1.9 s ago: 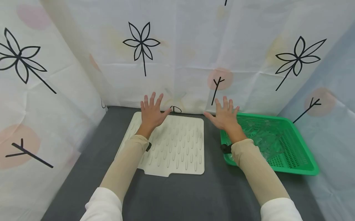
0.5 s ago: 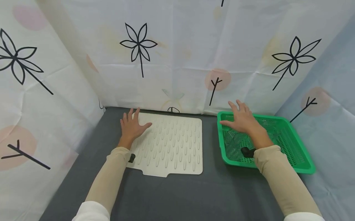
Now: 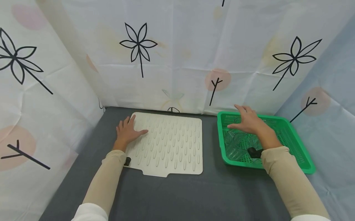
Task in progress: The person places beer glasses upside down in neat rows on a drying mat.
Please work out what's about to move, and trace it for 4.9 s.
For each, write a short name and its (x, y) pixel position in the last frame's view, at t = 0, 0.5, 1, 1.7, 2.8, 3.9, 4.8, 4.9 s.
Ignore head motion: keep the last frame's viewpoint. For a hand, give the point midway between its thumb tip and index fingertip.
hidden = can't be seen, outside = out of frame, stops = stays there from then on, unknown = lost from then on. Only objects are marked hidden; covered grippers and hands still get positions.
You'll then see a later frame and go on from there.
clear glass beer mug: hidden hidden hidden (244, 128) (241, 112) (214, 110) (191, 117) (189, 117)
left hand: (139, 122) (137, 127) (136, 129) stops
right hand: (231, 115) (235, 120) (235, 123) (236, 122) (241, 103) (223, 106) (202, 115) (199, 117)

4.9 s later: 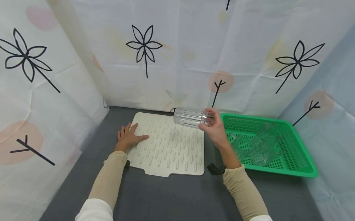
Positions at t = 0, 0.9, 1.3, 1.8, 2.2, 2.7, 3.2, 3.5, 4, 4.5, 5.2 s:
clear glass beer mug: (192, 118) (176, 121) (171, 123) (165, 124) (160, 123) (156, 123) (154, 125) stops
right hand: (202, 117) (185, 122) (179, 123) (173, 124) (168, 125) (163, 125) (161, 126) (160, 126) (159, 125) (156, 125) (155, 127)

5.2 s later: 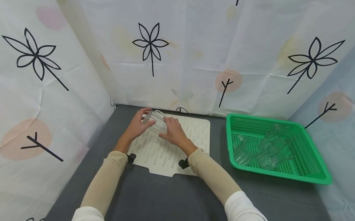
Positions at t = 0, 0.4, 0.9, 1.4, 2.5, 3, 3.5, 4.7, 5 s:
left hand: (152, 115) (145, 113) (138, 126) unknown
right hand: (160, 126) (162, 126) (162, 125) (161, 122) (155, 120) (156, 120) (159, 121) (165, 121) unknown

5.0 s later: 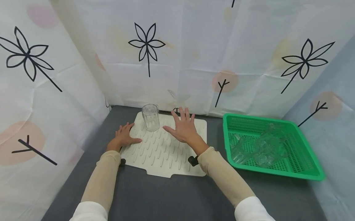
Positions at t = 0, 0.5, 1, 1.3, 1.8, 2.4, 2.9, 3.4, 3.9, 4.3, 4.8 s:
clear glass beer mug: (240, 149) (240, 149) (240, 149) (240, 149) (240, 149) (240, 149) (240, 149) (240, 149) (241, 150) (242, 147) (245, 140)

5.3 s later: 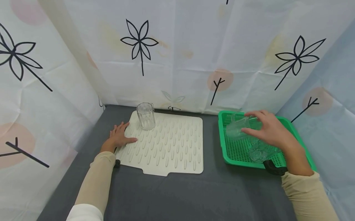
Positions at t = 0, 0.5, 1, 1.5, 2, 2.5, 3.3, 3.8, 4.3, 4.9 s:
clear glass beer mug: (242, 128) (235, 118) (224, 116) (213, 117) (203, 117) (193, 114) (186, 112) (183, 113) (182, 113) (180, 114)
left hand: (132, 131) (132, 130) (132, 130) (131, 130) (132, 129) (131, 130) (131, 130) (130, 128) (131, 110) (157, 106)
right hand: (244, 124) (243, 117) (234, 116) (224, 116) (214, 115) (204, 110) (195, 107) (192, 108) stops

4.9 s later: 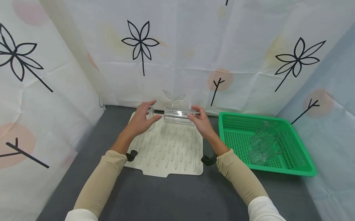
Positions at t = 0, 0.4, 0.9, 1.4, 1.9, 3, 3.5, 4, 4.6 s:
left hand: (157, 108) (166, 114) (168, 114) (167, 114) (169, 116) (150, 102) (132, 105) (126, 119) (131, 128)
right hand: (189, 111) (188, 111) (188, 112) (183, 116) (177, 123) (177, 119) (179, 116) (181, 119) (180, 121)

